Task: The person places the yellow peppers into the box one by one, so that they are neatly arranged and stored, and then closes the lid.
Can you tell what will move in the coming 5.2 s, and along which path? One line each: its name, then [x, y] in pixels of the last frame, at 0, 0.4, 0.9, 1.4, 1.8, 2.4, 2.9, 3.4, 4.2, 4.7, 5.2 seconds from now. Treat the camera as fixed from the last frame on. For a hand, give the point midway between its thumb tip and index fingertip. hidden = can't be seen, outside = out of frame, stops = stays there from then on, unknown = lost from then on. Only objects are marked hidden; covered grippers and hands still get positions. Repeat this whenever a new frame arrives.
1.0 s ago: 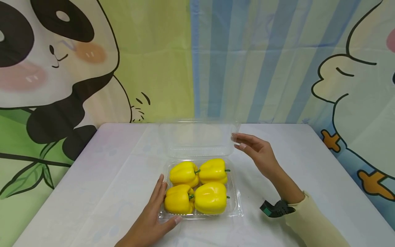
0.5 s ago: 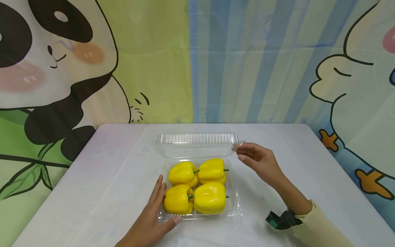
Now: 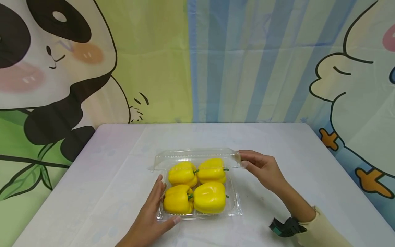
left hand: [170, 197] [161, 190] [150, 184] [156, 186] [158, 189] [159, 191] [162, 197] stops
right hand: [239, 161] [240, 168] [239, 170] [235, 176] [233, 179] [232, 183] [232, 185] stops

